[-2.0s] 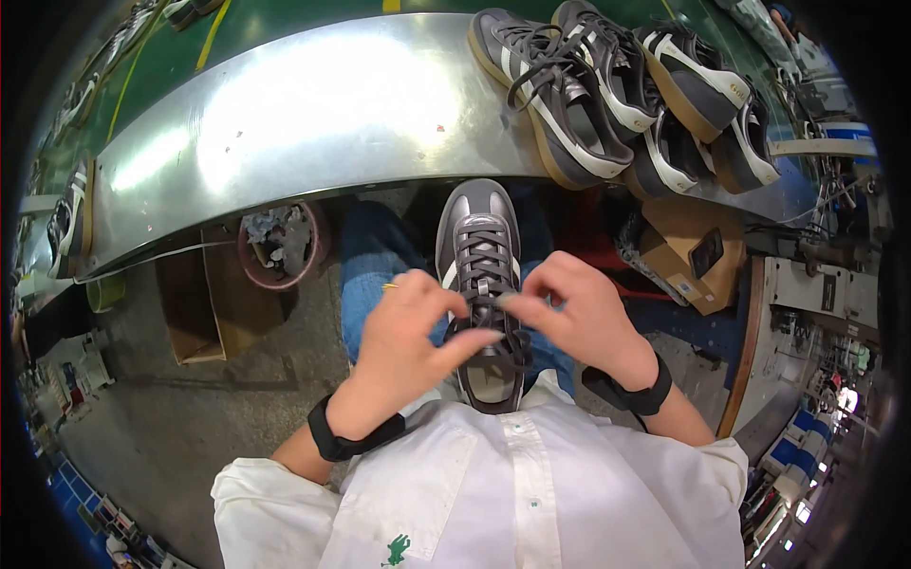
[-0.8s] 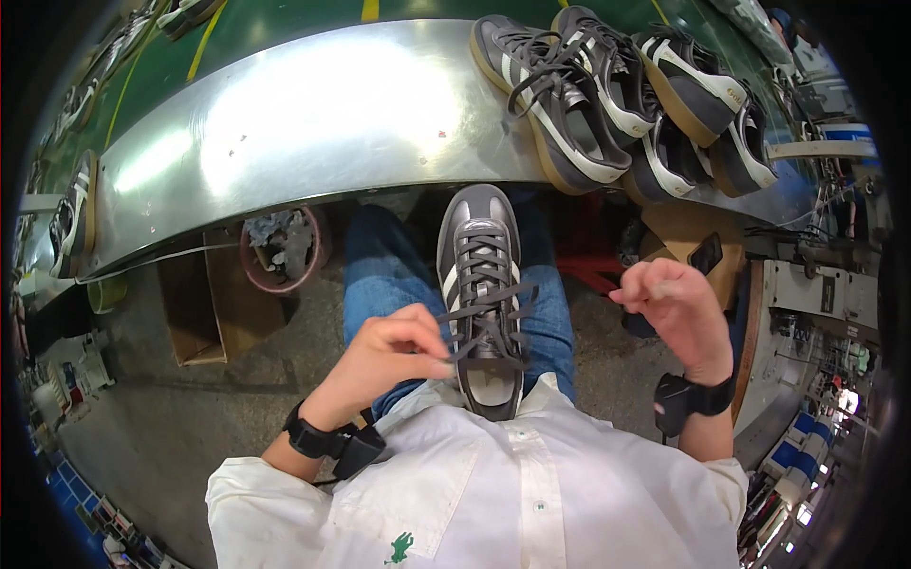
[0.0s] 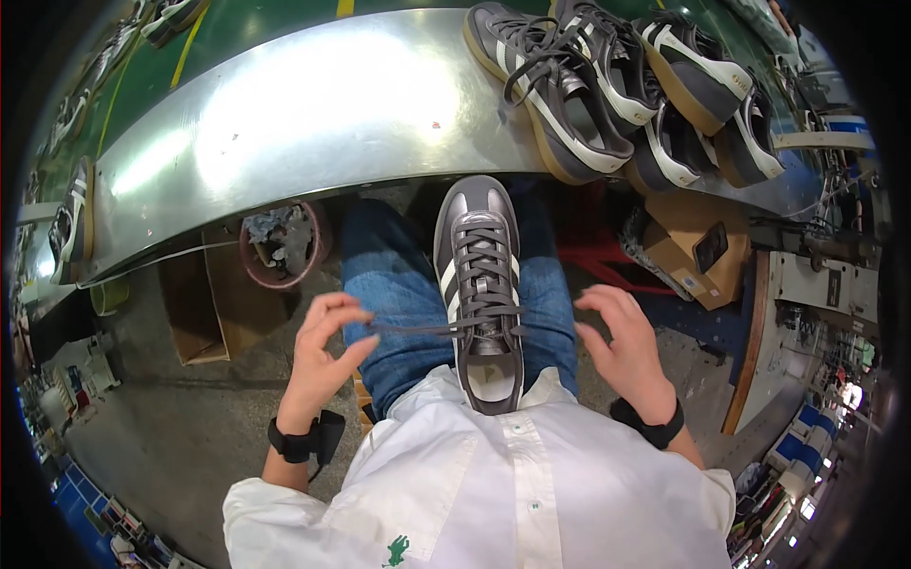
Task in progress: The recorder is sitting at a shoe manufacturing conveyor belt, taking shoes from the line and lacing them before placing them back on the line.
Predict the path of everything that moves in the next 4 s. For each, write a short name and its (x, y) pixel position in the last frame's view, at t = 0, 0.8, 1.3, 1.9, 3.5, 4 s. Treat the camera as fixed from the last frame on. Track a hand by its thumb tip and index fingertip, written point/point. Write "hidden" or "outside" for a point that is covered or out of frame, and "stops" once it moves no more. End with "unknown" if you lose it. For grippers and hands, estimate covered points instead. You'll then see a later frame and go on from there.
grey sneaker with white stripes: (480, 289) (458, 263) hidden hidden (293, 64) (287, 83)
grey sneaker with white stripes: (548, 95) (548, 95) (548, 95) (548, 95) (585, 89) (537, 235)
left hand: (369, 338)/(367, 325) (480, 336)/(478, 332) (562, 558)/(539, 532) (625, 259)/(605, 288) (326, 114)/(324, 93) (568, 286)/(536, 227)
right hand: (581, 334)/(587, 311) (513, 337)/(501, 318) unknown

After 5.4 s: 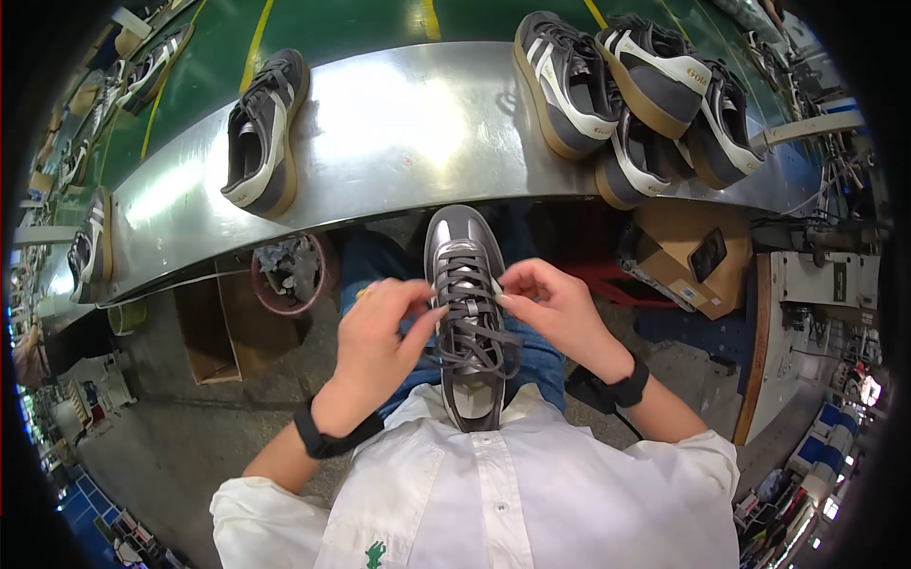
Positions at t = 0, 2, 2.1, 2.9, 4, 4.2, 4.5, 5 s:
left hand: (428, 309)/(423, 299) (424, 279)/(427, 295) (423, 279)/(428, 294) (448, 298)/(439, 305) (448, 317)/(434, 311) (451, 306)/(433, 300) (465, 333)/(447, 324) (395, 361)/(398, 370)
right hand: (506, 295)/(510, 279) (455, 301)/(446, 278) (461, 300)/(448, 276) (491, 303)/(487, 292) (478, 314)/(483, 295) (488, 312)/(483, 292) (518, 291)/(521, 290) (539, 307)/(523, 312)

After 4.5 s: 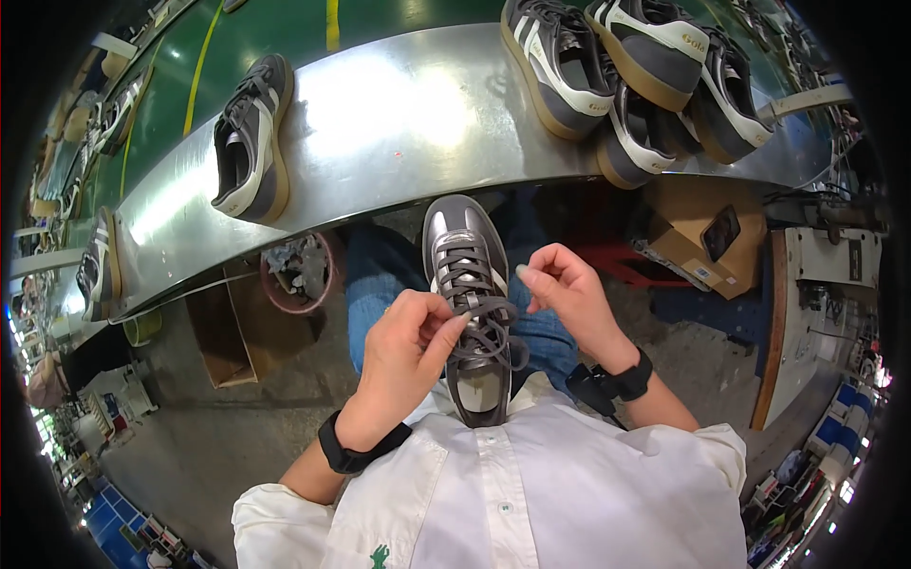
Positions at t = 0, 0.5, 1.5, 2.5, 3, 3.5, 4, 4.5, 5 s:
grey sneaker with white stripes: (253, 138) (253, 138) (253, 138) (253, 138) (253, 138) (253, 138) (253, 138) (253, 138) (242, 111)
grey sneaker with white stripes: (470, 307) (470, 307) (467, 306) (470, 312) (465, 302) (468, 300) (473, 292) (457, 240) (296, 139)
grey sneaker with white stripes: (726, 97) (726, 97) (726, 97) (726, 97) (726, 97) (726, 97) (726, 97) (726, 97) (710, 74)
left hand: (466, 326)/(447, 318) (396, 358)/(400, 366) (457, 358)/(438, 359) (437, 423)/(428, 420) (515, 508)/(532, 344) (430, 218)/(441, 236) (467, 351)/(457, 348) (423, 341)/(399, 281) (257, 173)/(247, 130)
right hand: (519, 279)/(522, 278) (543, 295)/(526, 301) (518, 321)/(516, 314) (552, 402)/(548, 402) (619, 498)/(609, 479) (523, 355)/(505, 345) (501, 351)/(451, 311) (491, 355)/(504, 266) (683, 45)/(708, 45)

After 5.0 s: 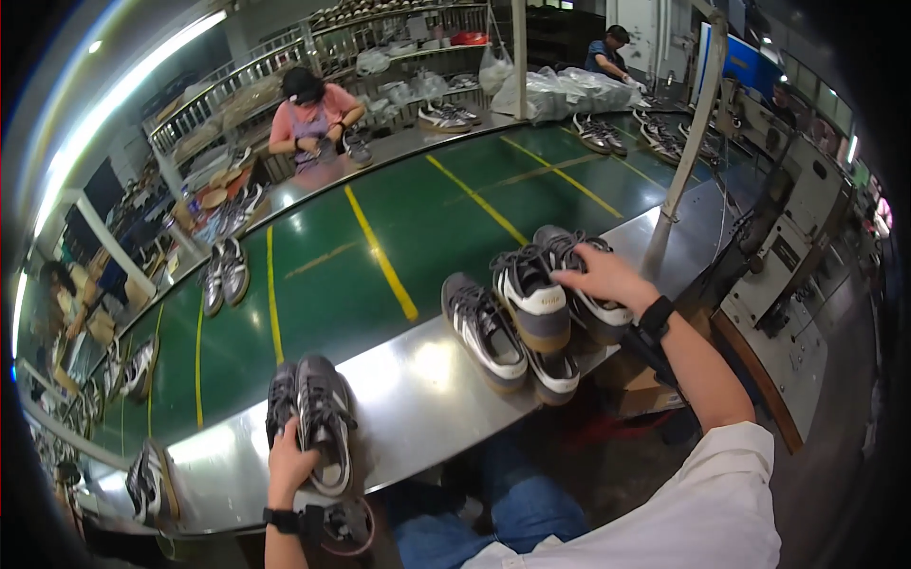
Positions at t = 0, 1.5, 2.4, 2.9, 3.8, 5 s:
grey sneaker with white stripes: (283, 405) (272, 281) stops
grey sneaker with white stripes: (325, 422) (308, 261) stops
grey sneaker with white stripes: (532, 296) (384, 431) (346, 451) (346, 450) (469, 519) (467, 529)
grey sneaker with white stripes: (584, 277) (440, 404) (411, 414) (414, 413) (448, 416) (448, 416)
left hand: (307, 454)/(291, 421) (393, 455)/(368, 423) (348, 476)/(330, 445) (350, 465)/(331, 445) (480, 548)/(456, 525) (438, 524)/(429, 527)
right hand: (555, 277)/(576, 249) (465, 469)/(451, 450) (668, 374)/(666, 371) (600, 439)/(594, 438) (510, 560)/(502, 518) (449, 514)/(446, 503)

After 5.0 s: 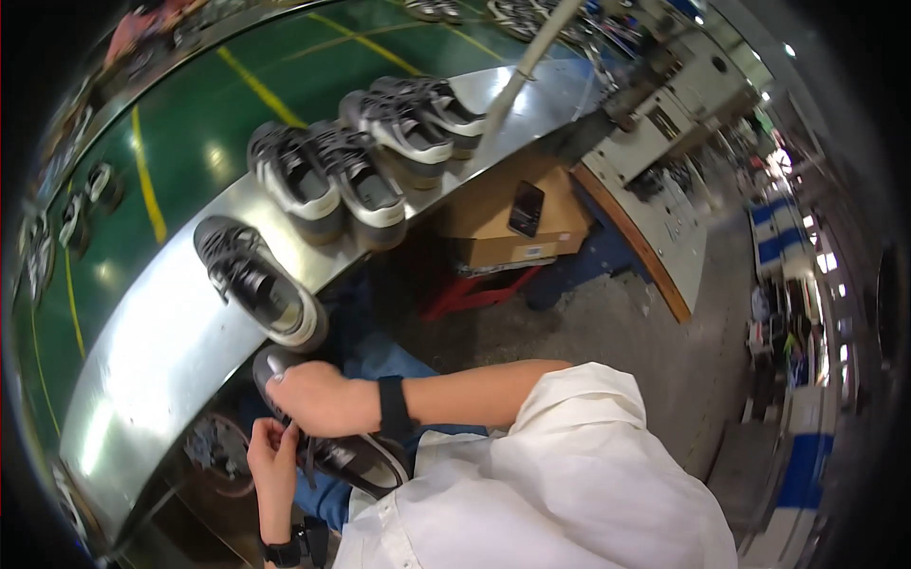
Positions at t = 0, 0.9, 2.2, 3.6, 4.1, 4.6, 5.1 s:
left hand: (293, 425)/(285, 430) (296, 437)/(288, 436) (336, 443)/(320, 439) (333, 478)/(326, 466) (198, 525)/(206, 518) (350, 448)/(341, 434) (356, 444)/(344, 433)
right hand: (299, 408)/(292, 396) (314, 416)/(305, 395) (342, 431)/(342, 415) (438, 360)/(418, 339) (433, 380)/(422, 376) (370, 402)/(360, 407) (356, 419)/(352, 402)

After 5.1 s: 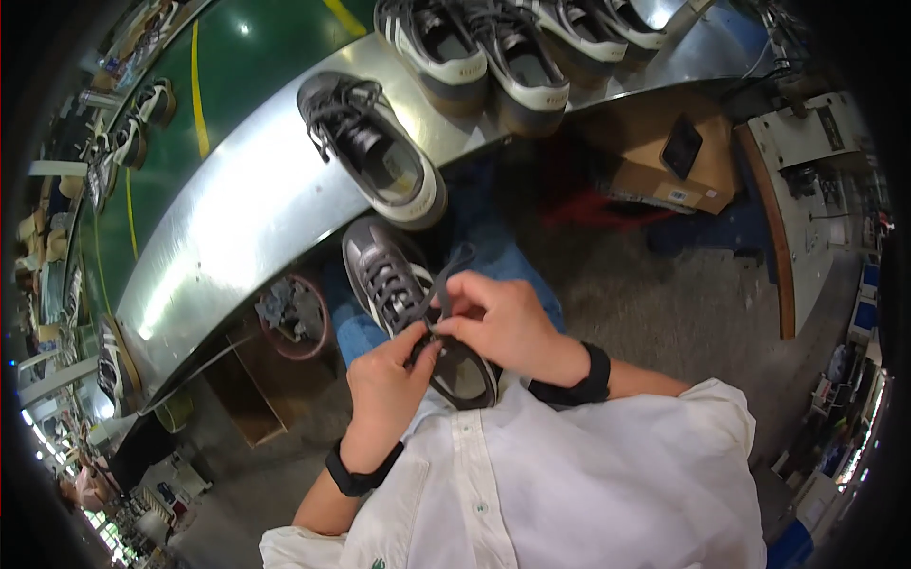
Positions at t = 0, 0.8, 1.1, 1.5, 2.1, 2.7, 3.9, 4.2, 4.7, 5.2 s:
grey sneaker with white stripes: (416, 310) (408, 313) (392, 321) (406, 319) (406, 311) (201, 234) stops
grey sneaker with white stripes: (372, 148) (372, 148) (372, 148) (372, 148) (372, 148) (371, 173) (433, 300) stops
left hand: (434, 349)/(424, 332) (329, 398)/(355, 393) (411, 367)/(431, 385) (404, 372)/(407, 369) (435, 371)/(397, 323) (360, 261)/(306, 230) (411, 388)/(405, 376) (429, 314)/(398, 295) (390, 346)/(382, 345) (415, 302)/(398, 294)
right hand: (442, 321)/(443, 302) (415, 443)/(442, 426) (468, 396)/(468, 379) (473, 374)/(450, 370) (450, 372)/(438, 306) (417, 201)/(411, 157) (508, 305)/(502, 299) (438, 291)/(436, 276) (478, 285)/(463, 280) (442, 274)/(436, 257)

